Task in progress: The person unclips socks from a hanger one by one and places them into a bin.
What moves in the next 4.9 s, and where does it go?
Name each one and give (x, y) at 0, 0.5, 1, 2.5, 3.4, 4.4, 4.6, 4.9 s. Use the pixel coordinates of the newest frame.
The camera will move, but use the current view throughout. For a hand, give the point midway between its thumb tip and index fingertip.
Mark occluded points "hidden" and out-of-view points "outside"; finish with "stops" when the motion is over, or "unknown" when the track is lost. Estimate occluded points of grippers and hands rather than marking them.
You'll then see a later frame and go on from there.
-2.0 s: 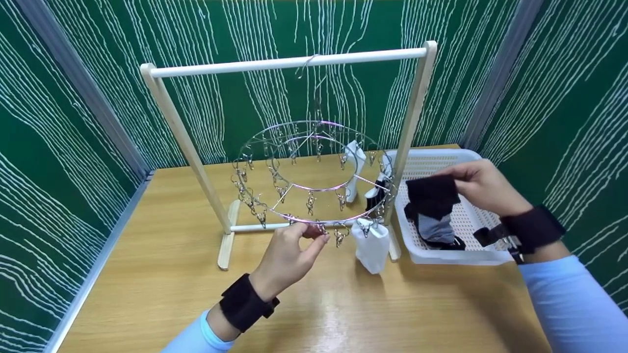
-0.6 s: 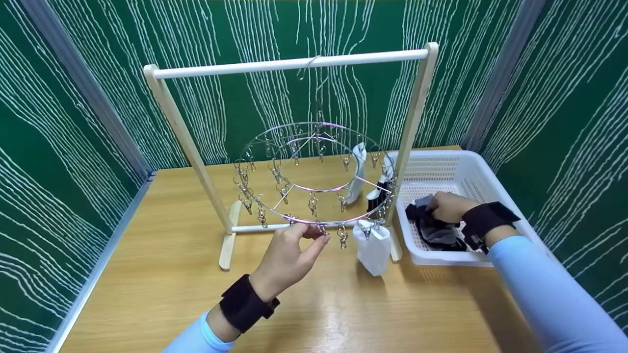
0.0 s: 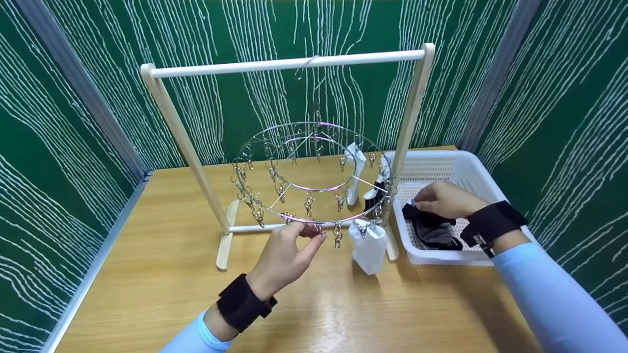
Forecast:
left hand: (337, 234) (337, 234) (337, 234) (355, 223) (314, 216) (293, 205) (293, 206) (310, 222)
right hand: (427, 204) (416, 195) (397, 198) (388, 203) (381, 202) stops

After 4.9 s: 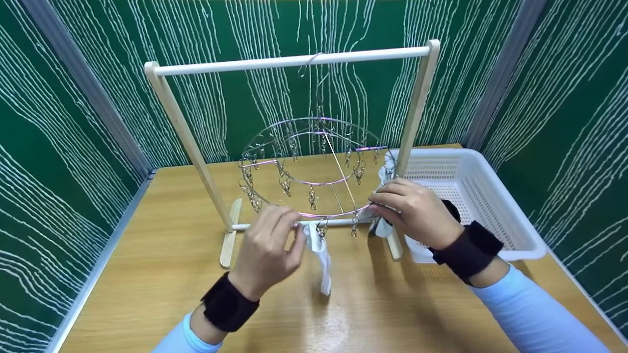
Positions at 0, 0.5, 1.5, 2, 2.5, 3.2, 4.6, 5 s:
left hand: (313, 221) (334, 232) stops
right hand: (382, 203) (382, 202) (383, 203) (384, 202) (385, 216) (352, 251) (340, 258) (345, 261)

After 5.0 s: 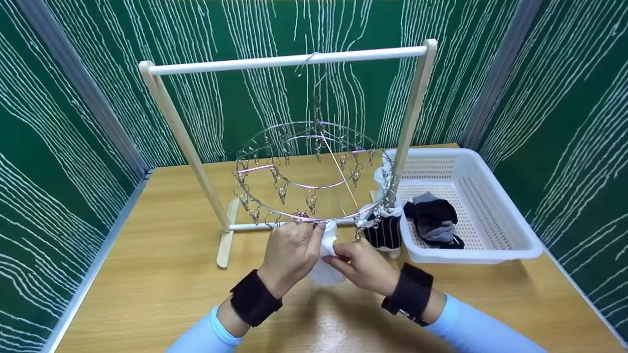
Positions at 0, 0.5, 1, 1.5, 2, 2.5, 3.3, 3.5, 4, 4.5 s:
white sock: (327, 257) (332, 260) (341, 266) (373, 239) (413, 199) (437, 180) (428, 207) (428, 213) (427, 218) (426, 229)
right hand: (343, 262) (355, 267) (370, 274) (394, 247) (428, 203) (460, 186) (443, 200) (445, 204) (447, 213) (443, 189)

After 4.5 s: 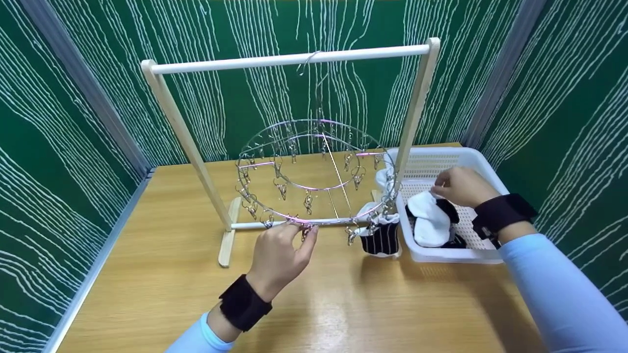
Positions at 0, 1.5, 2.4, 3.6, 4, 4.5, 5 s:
left hand: (325, 229) (293, 218) (286, 221) (351, 233) stops
right hand: (446, 189) (388, 204) (375, 210) stops

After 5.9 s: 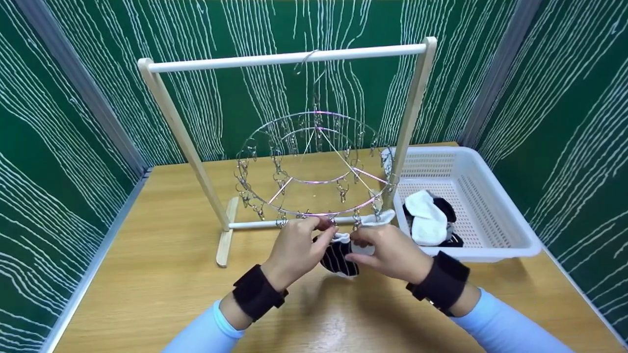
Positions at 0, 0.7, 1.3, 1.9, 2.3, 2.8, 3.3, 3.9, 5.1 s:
black sock with white stripes: (339, 256) (338, 255) (340, 258) (347, 267) (355, 264) (379, 247) (416, 210) (444, 181) (416, 208)
right hand: (361, 249) (350, 255) (350, 257) (363, 264) (370, 255) (394, 236) (431, 201) (459, 175) (435, 223)

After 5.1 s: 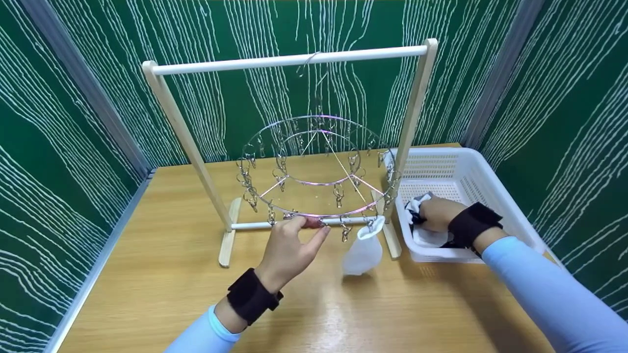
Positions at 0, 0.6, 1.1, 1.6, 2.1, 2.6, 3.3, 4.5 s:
black sock with white stripes: (417, 209) (419, 211) (435, 213) stops
left hand: (338, 225) (337, 226) (334, 224) (331, 224) (323, 225) (318, 229) (317, 213) (339, 227)
right hand: (437, 224) (436, 217) (424, 188) (409, 183) (394, 193) (394, 195) (389, 200) (374, 206)

